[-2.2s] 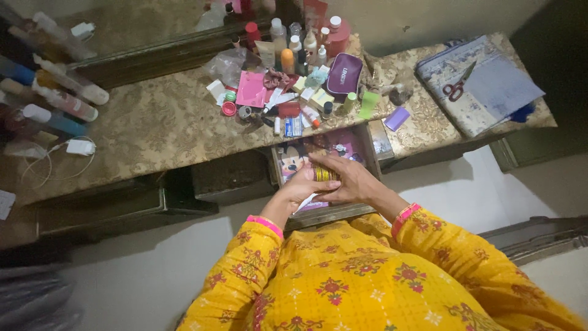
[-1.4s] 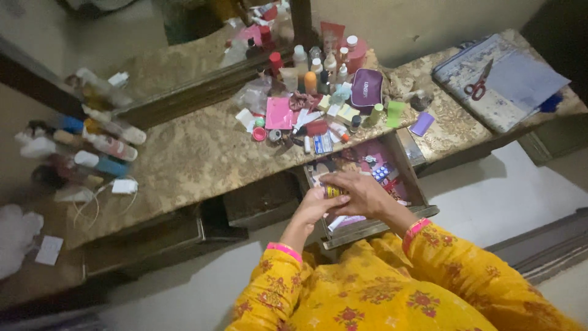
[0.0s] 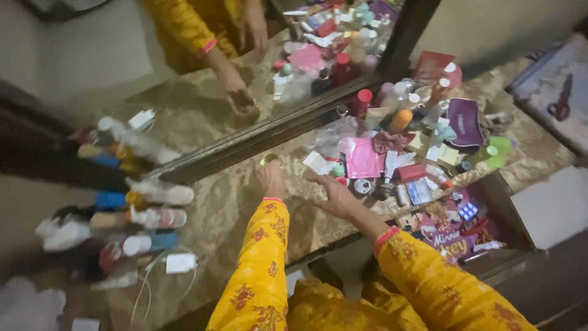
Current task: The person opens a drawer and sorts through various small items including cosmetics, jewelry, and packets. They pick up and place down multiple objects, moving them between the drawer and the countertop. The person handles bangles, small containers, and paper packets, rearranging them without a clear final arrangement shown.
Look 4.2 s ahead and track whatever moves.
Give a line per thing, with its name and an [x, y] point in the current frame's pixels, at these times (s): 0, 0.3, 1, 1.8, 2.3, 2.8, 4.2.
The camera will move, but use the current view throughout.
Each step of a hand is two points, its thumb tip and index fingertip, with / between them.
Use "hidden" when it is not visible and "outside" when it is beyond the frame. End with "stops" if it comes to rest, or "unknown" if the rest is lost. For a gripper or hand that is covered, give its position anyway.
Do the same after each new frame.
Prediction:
stack of gold bangles: [270, 163] [281, 155] [266, 159] stops
small brown comb: hidden hidden hidden [431, 209] [429, 214] [427, 219] [491, 167]
left hand: [275, 165]/[277, 164] [283, 162]/[287, 154] [375, 214]/[379, 187] [444, 241]/[430, 222] [431, 248]/[418, 232] [431, 243]/[420, 227] [444, 237]/[434, 226]
right hand: [313, 201]/[310, 177] [316, 201]/[315, 182] [390, 217]/[400, 188] [431, 226]/[432, 221] [428, 215]/[432, 202] [424, 225]/[430, 216] [496, 170]/[484, 174]

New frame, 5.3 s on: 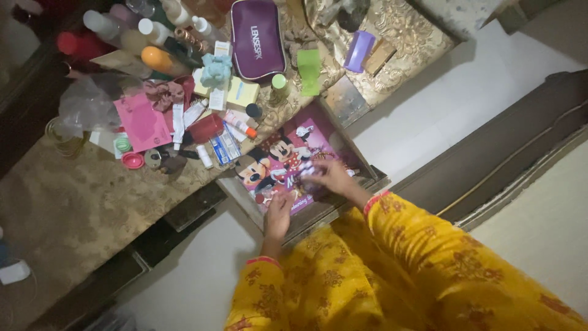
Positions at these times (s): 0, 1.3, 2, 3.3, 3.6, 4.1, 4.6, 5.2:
blue blister pack of white pills: [308, 169] [295, 209] [298, 204] [116, 190] [109, 172] [72, 190] stops
small white-capped container: hidden [303, 150] [310, 149] [106, 179] [87, 177] stops
left hand: [291, 196]/[286, 188] [294, 200]/[292, 191] [296, 196]/[293, 186] [113, 196]/[116, 193] [113, 182]/[103, 180] [85, 182]/[93, 173] [105, 170]/[107, 169] [253, 138]/[214, 97]
right hand: [307, 179]/[308, 171] [308, 153]/[316, 141] [315, 150]/[313, 146] [114, 173]/[123, 170] [107, 166]/[116, 157] [111, 179]/[115, 164] [152, 225]/[146, 196] [317, 137]/[354, 106]

